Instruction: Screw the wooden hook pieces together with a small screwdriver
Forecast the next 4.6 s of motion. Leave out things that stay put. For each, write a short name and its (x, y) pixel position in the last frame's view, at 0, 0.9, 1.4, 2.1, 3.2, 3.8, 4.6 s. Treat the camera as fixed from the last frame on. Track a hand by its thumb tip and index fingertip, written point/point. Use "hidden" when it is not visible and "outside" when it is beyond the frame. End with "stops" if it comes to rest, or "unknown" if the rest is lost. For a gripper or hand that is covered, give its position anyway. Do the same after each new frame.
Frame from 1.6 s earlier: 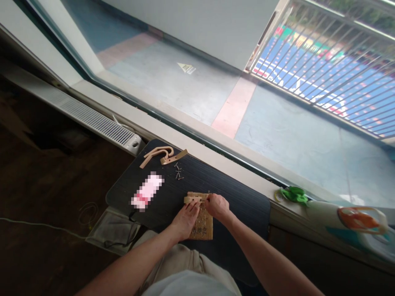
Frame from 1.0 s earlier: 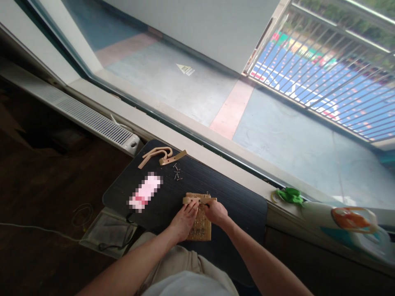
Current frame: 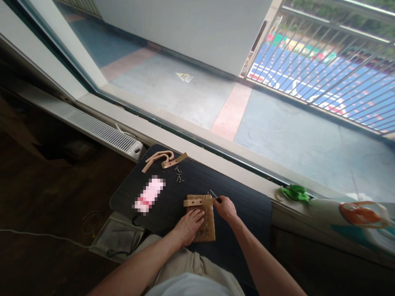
small screwdriver: (215, 197) (225, 211) (231, 215) hidden (227, 216) (220, 206) (218, 202)
wooden hook piece with two holes: (176, 161) (176, 161) (175, 162) (224, 220) (207, 219) (204, 209) (202, 205)
left hand: (195, 234)/(205, 221) (171, 179)/(168, 177) (168, 164)/(165, 165) (208, 236)/(207, 231) (189, 225)/(190, 227) (187, 213)/(190, 212) (192, 206)/(188, 206)
right hand: (215, 200)/(216, 204) (226, 213)/(223, 212) (232, 219)/(228, 217) (209, 224)/(210, 224) (220, 217)/(220, 218) (219, 209)/(219, 213) (217, 205)/(217, 210)

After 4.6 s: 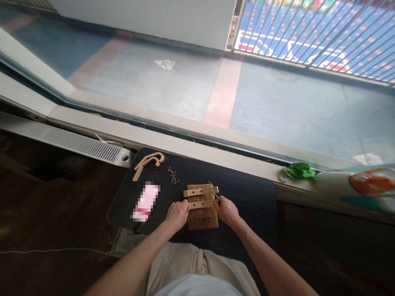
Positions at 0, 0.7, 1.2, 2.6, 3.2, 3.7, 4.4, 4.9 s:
small screwdriver: (217, 197) (220, 211) (217, 199) (218, 198) (216, 194) (216, 195) hidden hidden
wooden hook piece with two holes: (201, 204) (202, 218) (200, 204) stops
left hand: (189, 208)/(186, 208) (185, 221)/(186, 221) (189, 208)/(186, 205) stops
right hand: (216, 201)/(217, 206) (217, 216)/(220, 221) (216, 204)/(217, 208) (217, 202)/(218, 205) (215, 202)/(217, 202) (215, 201)/(217, 201) (217, 209)/(214, 205) (208, 210)/(207, 213)

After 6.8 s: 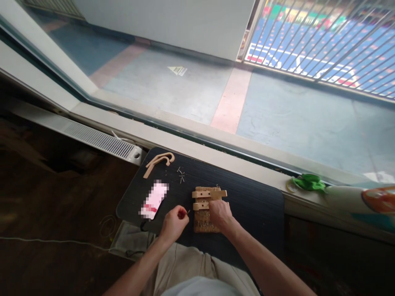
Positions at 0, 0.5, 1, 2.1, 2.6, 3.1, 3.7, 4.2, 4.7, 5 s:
wooden hook piece with two holes: (203, 206) (207, 206) (208, 207) (209, 205) (216, 205) (218, 203) stops
left hand: (185, 214)/(186, 214) (205, 207)/(207, 211) (207, 204)/(209, 207) (208, 203)/(207, 206) (208, 202)/(208, 206) (210, 203)/(208, 207) (210, 202)/(212, 204) (213, 204)/(214, 206) stops
right hand: (208, 213)/(211, 208) (208, 213)/(211, 207) (209, 211)/(212, 208) (210, 211)/(213, 208) (222, 215)/(218, 218) (211, 215)/(210, 217) (215, 215)/(212, 217) stops

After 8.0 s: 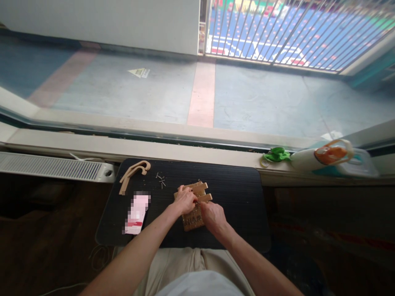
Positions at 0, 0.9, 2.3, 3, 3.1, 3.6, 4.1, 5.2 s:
wooden hook piece with two holes: (201, 199) (201, 198) (194, 202) (193, 202) (193, 202) (184, 206) stops
left hand: (197, 202)/(196, 204) (195, 202)/(198, 205) (193, 212)/(198, 209) (193, 207)/(196, 200) (194, 206)/(197, 200) (198, 202)/(197, 202) stops
right hand: (204, 207)/(202, 210) (203, 208)/(200, 212) (198, 212)/(199, 205) (199, 211)/(200, 204) (198, 211)/(200, 204) (196, 205)/(197, 204) (198, 204)/(197, 203) (194, 204)/(193, 207)

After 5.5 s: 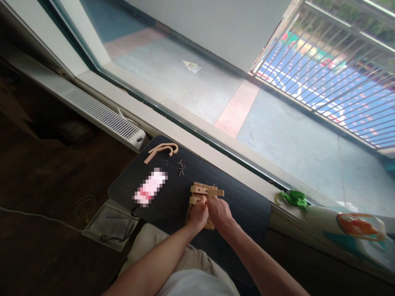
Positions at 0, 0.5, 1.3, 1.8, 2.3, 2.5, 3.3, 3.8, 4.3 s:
wooden hook piece with two holes: (194, 201) (194, 200) (194, 200) (194, 200) (194, 200) (194, 200) (208, 201) stops
left hand: (211, 205)/(208, 203) (210, 205)/(207, 201) (210, 205)/(207, 202) (210, 204)/(207, 201) (209, 206)/(207, 199) (205, 210)/(206, 199) (205, 204)/(208, 202) stops
right hand: (211, 204)/(209, 207) (215, 203)/(211, 205) (214, 204)/(213, 208) (214, 202)/(213, 205) (217, 204)/(218, 207) (218, 205)/(219, 210) (218, 206)/(218, 211) (216, 206)/(216, 211) (215, 206)/(215, 210)

